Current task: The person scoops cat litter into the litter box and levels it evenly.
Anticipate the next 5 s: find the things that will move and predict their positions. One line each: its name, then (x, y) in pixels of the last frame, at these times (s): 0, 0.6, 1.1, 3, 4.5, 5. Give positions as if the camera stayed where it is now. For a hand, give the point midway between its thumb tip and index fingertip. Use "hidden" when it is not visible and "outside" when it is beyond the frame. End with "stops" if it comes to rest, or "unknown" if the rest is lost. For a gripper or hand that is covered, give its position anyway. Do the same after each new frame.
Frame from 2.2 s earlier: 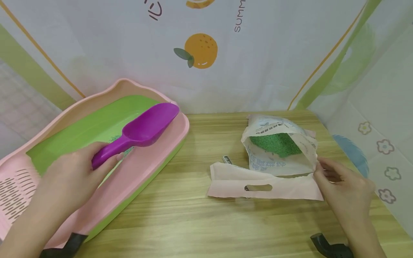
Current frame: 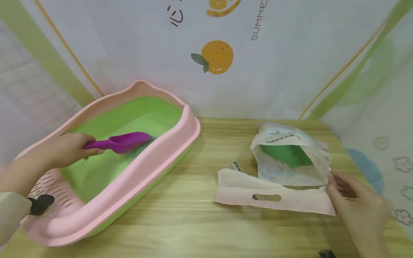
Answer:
purple plastic scoop: (120, 143) (117, 146) (109, 135) hidden hidden hidden
left hand: (96, 153) (92, 159) (82, 149) unknown

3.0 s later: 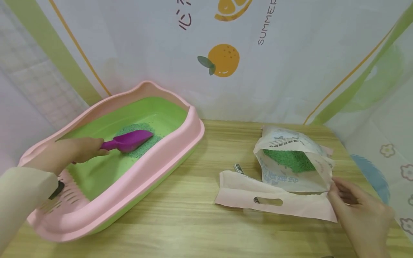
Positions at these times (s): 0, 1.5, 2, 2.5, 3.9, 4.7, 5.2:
purple plastic scoop: hidden hidden hidden (122, 160) hidden (141, 147) (131, 144)

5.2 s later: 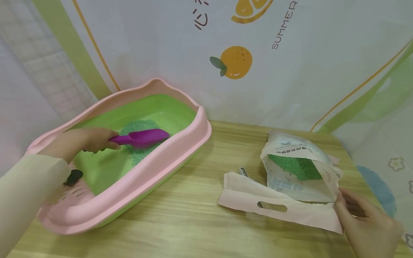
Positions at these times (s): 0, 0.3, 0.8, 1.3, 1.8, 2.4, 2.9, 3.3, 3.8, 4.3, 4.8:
purple plastic scoop: (139, 139) (137, 146) (124, 140) (110, 134) (128, 133) (122, 137) (115, 130) (121, 113) (169, 132) (209, 148) (220, 157)
left hand: (115, 149) (113, 159) unknown

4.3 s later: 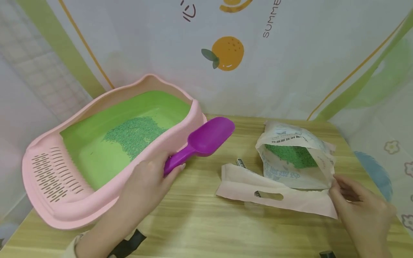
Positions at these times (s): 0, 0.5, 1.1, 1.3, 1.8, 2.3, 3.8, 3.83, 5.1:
purple plastic scoop: (203, 142) (216, 150) (212, 152) (212, 152) (211, 152) (209, 153) (219, 159) stops
pale pink cat litter bag: (291, 170) (291, 169) (291, 169) (291, 169) (291, 169) (291, 169) (296, 169) (296, 169) (297, 161)
left hand: (176, 164) (195, 166) (192, 165) (192, 166) (190, 169) (190, 175) (259, 199) (260, 199) (249, 152)
right hand: (337, 180) (338, 180) (336, 180) (335, 180) (336, 180) (336, 180) (344, 197) (344, 199) (332, 194)

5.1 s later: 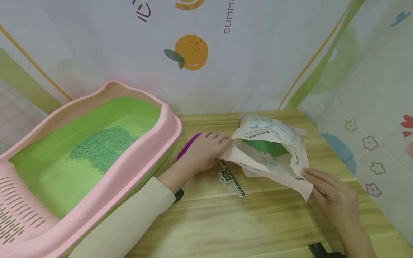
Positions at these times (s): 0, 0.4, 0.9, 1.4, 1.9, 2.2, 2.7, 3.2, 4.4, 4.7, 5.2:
pale pink cat litter bag: (269, 153) (270, 150) (270, 146) (271, 149) (271, 149) (272, 149) (271, 145) (272, 143) (277, 145) stops
left hand: (225, 149) (223, 140) (223, 134) (230, 141) (226, 138) (227, 136) (228, 135) (226, 137) (239, 133) (248, 140) (246, 138)
right hand: (303, 180) (305, 178) (309, 179) (309, 178) (311, 182) (313, 181) (315, 179) (311, 174) (311, 163) (311, 163) (304, 167)

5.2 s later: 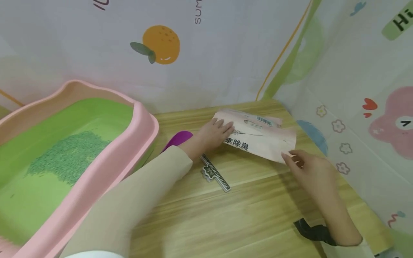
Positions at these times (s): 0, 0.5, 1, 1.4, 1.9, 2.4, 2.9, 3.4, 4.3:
black and white bag clip: (214, 172) (214, 172) (209, 168) (210, 171) (210, 174) (210, 174) (211, 175) (231, 165) (250, 148)
right hand: (282, 156) (227, 177) (207, 178) (214, 175) (211, 179) (212, 179) (212, 179) (231, 167) (251, 151)

